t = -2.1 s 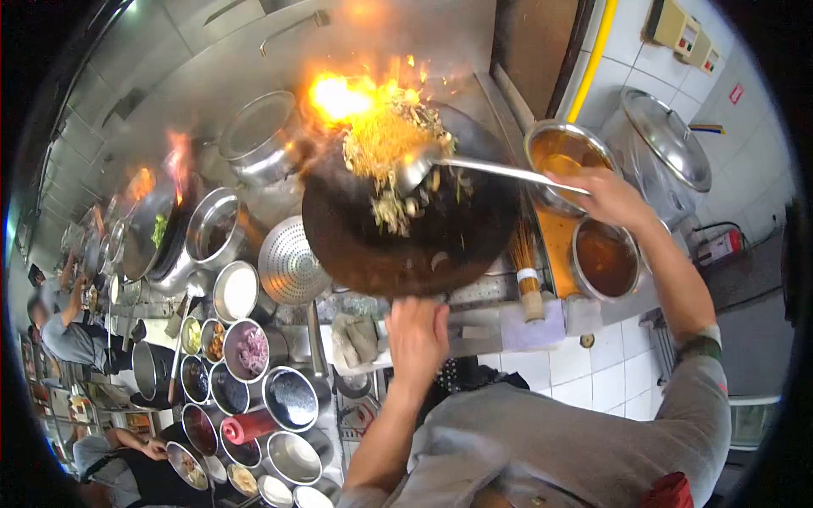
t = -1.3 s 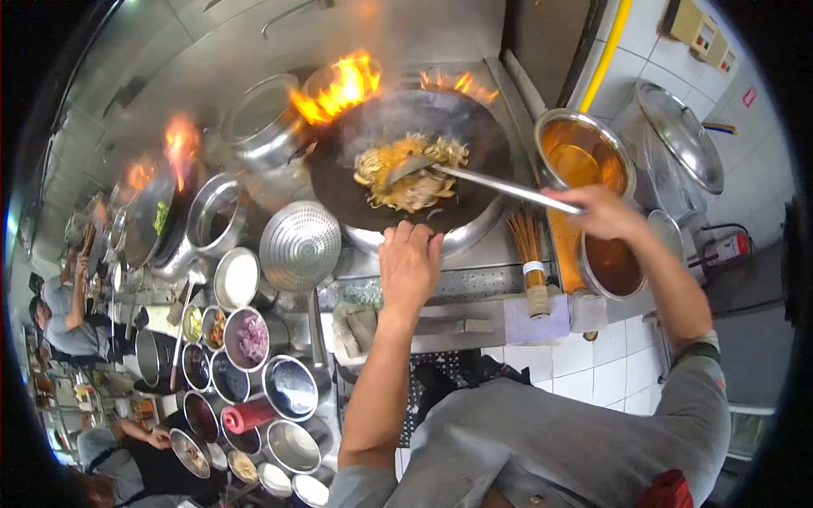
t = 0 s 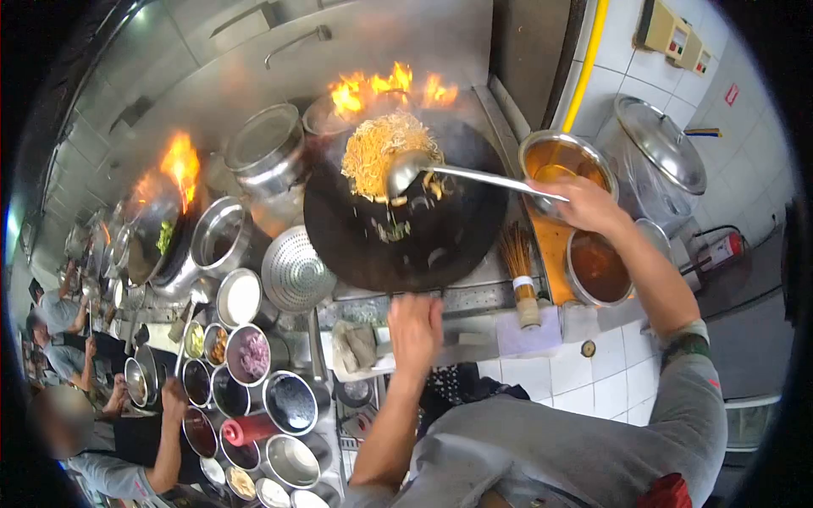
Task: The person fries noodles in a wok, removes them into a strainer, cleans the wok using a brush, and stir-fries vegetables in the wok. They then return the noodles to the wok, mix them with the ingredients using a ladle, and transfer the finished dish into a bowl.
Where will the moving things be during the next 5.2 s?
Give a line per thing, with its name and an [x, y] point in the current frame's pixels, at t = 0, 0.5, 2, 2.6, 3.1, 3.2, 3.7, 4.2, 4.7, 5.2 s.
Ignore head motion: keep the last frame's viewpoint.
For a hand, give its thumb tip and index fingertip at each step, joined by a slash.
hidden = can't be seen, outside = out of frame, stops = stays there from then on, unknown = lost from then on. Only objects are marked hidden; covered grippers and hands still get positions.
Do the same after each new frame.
black wok: [405, 203] [413, 180] [414, 214] [409, 204] [410, 189] [414, 211] [409, 220] [412, 200] [398, 189] [395, 209]
long steel ladle with wooden grip: [483, 178] [448, 165] [504, 194] [528, 200] [477, 171] [492, 177] [505, 191] [495, 189] [478, 182] [484, 185]
stir-fried noodles with vegetables: [387, 155] [409, 180] [396, 150] [403, 193] [400, 159] [399, 144] [393, 155] [400, 195] [383, 182] [379, 165]
left hand: [440, 299]/[435, 298] [438, 257]/[426, 240] [447, 309]/[439, 307] [444, 263]/[436, 262] [444, 289]/[439, 289] [449, 307]/[445, 305] [453, 286]/[444, 282] [441, 264]/[434, 260] [433, 277]/[425, 273] [422, 320]/[415, 317]
right hand: [564, 203]/[535, 181] [498, 197]/[479, 176] [584, 216]/[556, 195] [624, 215]/[594, 193] [557, 197]/[532, 174] [574, 202]/[548, 181] [588, 202]/[556, 181] [578, 202]/[547, 181] [564, 210]/[534, 187] [574, 226]/[547, 197]

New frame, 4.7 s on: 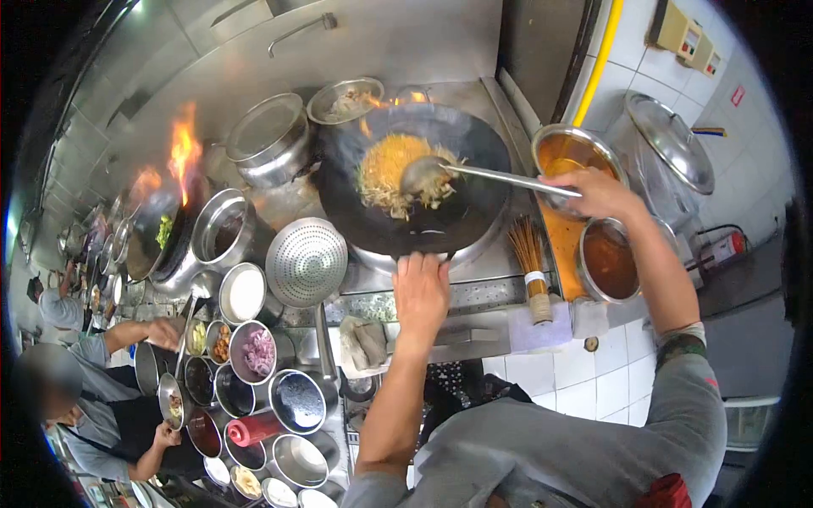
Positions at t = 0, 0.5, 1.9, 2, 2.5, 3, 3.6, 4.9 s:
black wok: [414, 180] [410, 202] [376, 237] [374, 232] [412, 190] [415, 186] [419, 182] [423, 181]
long steel ladle with wooden grip: [495, 175] [502, 179] [533, 171] [513, 171] [494, 175] [497, 166] [491, 236] [504, 174]
stir-fried noodles with vegetables: [398, 173] [394, 155] [362, 201] [363, 232] [400, 189] [397, 159] [411, 187] [423, 180]
left hand: [449, 272]/[442, 269] [438, 317]/[431, 314] [464, 298]/[450, 295] [457, 275]/[443, 277] [449, 283]/[440, 282] [439, 299]/[432, 296] [435, 253]/[427, 253] [438, 252]/[429, 250]
right hand: [581, 206]/[552, 182] [592, 223]/[566, 193] [620, 177]/[594, 161] [597, 175]/[570, 160] [586, 200]/[561, 176] [582, 207]/[554, 182] [533, 319]/[533, 281] [523, 232]/[521, 198]

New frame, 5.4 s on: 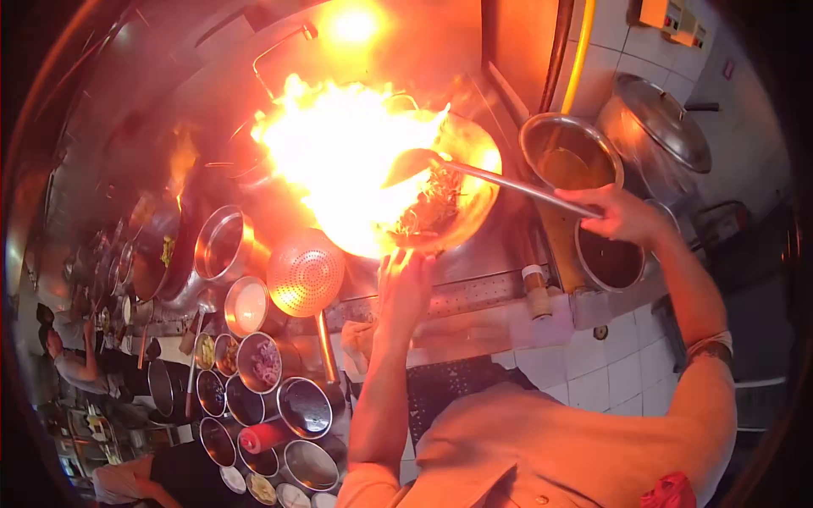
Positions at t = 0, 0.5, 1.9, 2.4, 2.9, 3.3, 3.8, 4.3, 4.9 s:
black wok: [406, 185] [407, 223] [392, 184] [397, 197] [399, 176] [404, 185] [424, 204] [415, 208] [406, 184]
long steel ladle with wooden grip: [493, 178] [515, 193] [476, 168] [504, 151] [508, 163] [490, 164] [525, 170] [524, 187] [489, 164]
stir-fried noodles with vegetables: [426, 203] [394, 166] [378, 171] [379, 158] [392, 176] [388, 180] [399, 139] [397, 161] [394, 160]
left hand: [433, 266]/[425, 267] [442, 301]/[436, 302] [427, 288]/[420, 287] [424, 293]/[418, 291] [419, 258]/[412, 258] [431, 293]/[427, 291] [432, 316]/[427, 316] [427, 287]/[420, 285] [430, 298]/[422, 297]
right hand: [595, 228]/[564, 196] [608, 214]/[575, 190] [570, 197]/[539, 174] [599, 189]/[569, 161] [610, 183]/[573, 161] [583, 189]/[551, 170] [604, 190]/[574, 170] [607, 196]/[573, 175] [574, 193]/[546, 168]

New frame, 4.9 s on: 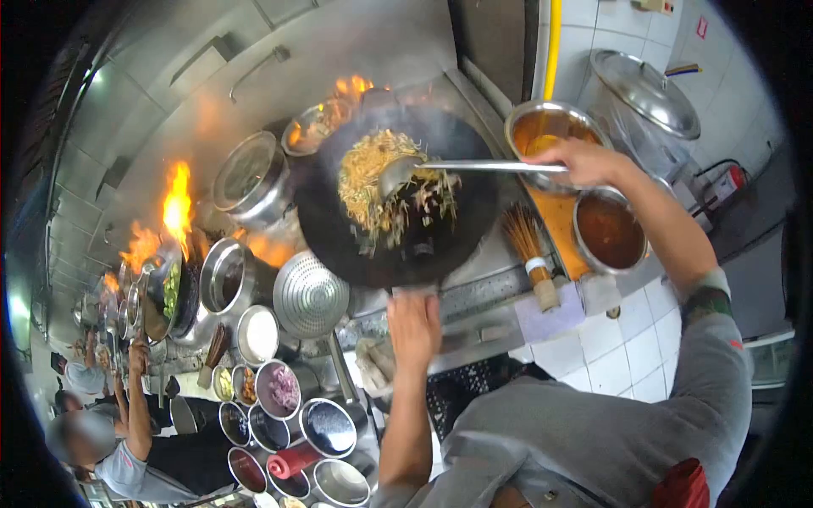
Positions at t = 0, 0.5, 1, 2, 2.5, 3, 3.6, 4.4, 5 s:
black wok: [396, 197] [402, 223] [397, 245] [389, 200] [390, 214] [389, 237] [382, 222] [380, 232] [384, 190]
long steel ladle with wooden grip: [476, 165] [504, 172] [521, 183] [474, 167] [474, 159] [502, 171] [490, 176] [506, 177] [518, 140]
stir-fried noodles with vegetables: [381, 175] [370, 157] [365, 173] [376, 202] [364, 175] [354, 171] [363, 209] [358, 184] [380, 196]
left hand: [436, 308]/[428, 307] [439, 329]/[430, 328] [428, 319]/[419, 317] [422, 290]/[414, 290] [431, 322]/[423, 322] [428, 333]/[417, 329] [415, 289]/[403, 286] [421, 301]/[408, 297] [414, 270]/[405, 266]
right hand: [566, 182]/[535, 161] [592, 171]/[559, 153] [611, 181]/[576, 165] [570, 181]/[534, 158] [576, 178]/[542, 158] [598, 175]/[563, 157] [586, 174]/[549, 160] [603, 171]/[565, 156] [611, 136]/[570, 125]

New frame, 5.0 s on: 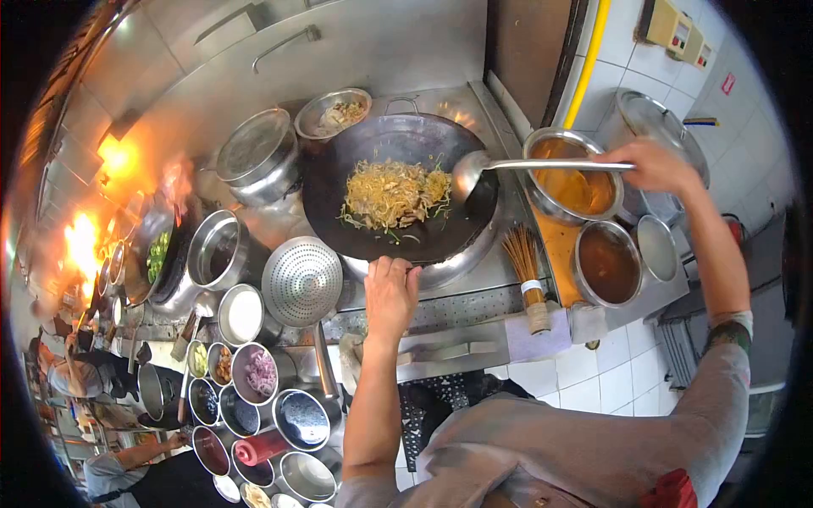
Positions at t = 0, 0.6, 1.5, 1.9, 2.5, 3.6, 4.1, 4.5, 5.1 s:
black wok: [400, 189] [410, 195] [406, 199] [403, 196] [400, 241] [404, 196] stops
long steel ladle with wooden grip: [540, 164] [498, 188] [495, 176] [481, 179] [524, 201] [483, 175] [501, 188] [481, 173] [505, 189]
crumpled gray cloth: [352, 354] [352, 354] [352, 354] [352, 354] [352, 354] [352, 354] [357, 355] [361, 356] [392, 315]
stir-fried noodles with vegetables: [395, 194] [414, 213] [387, 186] [385, 199] [369, 178] [390, 191] [403, 202] stops
left hand: [417, 274]/[408, 268] [435, 293]/[427, 291] [430, 316]/[423, 315] [424, 305]/[415, 304] [425, 326]/[413, 323] [427, 309]/[420, 308] [381, 336]/[348, 315] [368, 360]/[343, 354] [355, 304]/[385, 297]
right hand: [629, 177]/[593, 159] [588, 206]/[559, 185] [588, 203]/[557, 180] [576, 205]/[545, 180] [620, 215]/[587, 194] [573, 203]/[548, 181] [521, 251]/[523, 219] [506, 223]/[501, 197] [564, 286]/[544, 258]

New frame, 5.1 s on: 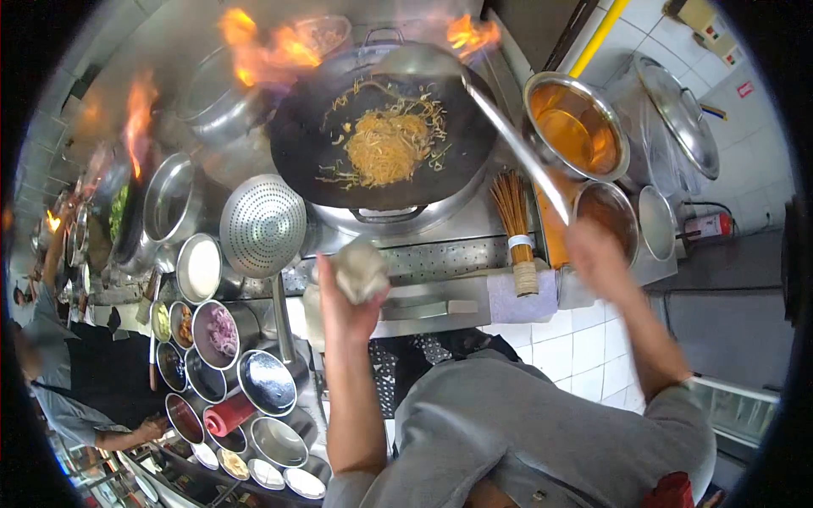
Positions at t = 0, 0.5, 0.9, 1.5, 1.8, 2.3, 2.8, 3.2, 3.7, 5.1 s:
black wok: [384, 131] [390, 147] [385, 159] [395, 165] [391, 191] [387, 161] [386, 137] [384, 172] [419, 216] [404, 227]
long steel ladle with wooden grip: [506, 130] [512, 183] [509, 171] [516, 171] [523, 173] [510, 164] [495, 143] [556, 136] [502, 302] [485, 272]
crumpled gray cloth: [360, 271] [410, 256] [395, 272] [406, 278] [414, 328] [397, 269] [398, 258] [416, 309] [400, 347] [403, 362]
stir-fried noodles with vegetables: [387, 142] [405, 151] [368, 149] [371, 179] [367, 102] [370, 168] [374, 156] [381, 197] [427, 360] [391, 297]
left hand: [316, 257]/[353, 248] [400, 225]/[416, 220] [390, 253]/[401, 249] [401, 244]/[412, 236] [404, 292]/[419, 284] [393, 257]/[401, 250] [395, 248]/[406, 240] [405, 282]/[419, 272] [396, 319]/[404, 306] [403, 337]/[409, 320]
right hand: [563, 251]/[547, 217] [610, 243]/[584, 201] [607, 219]/[578, 182] [619, 212]/[589, 175] [614, 225]/[584, 185] [616, 216]/[583, 175] [592, 194]/[564, 158] [618, 232]/[600, 181] [538, 302]/[540, 311] [535, 318]/[514, 307]

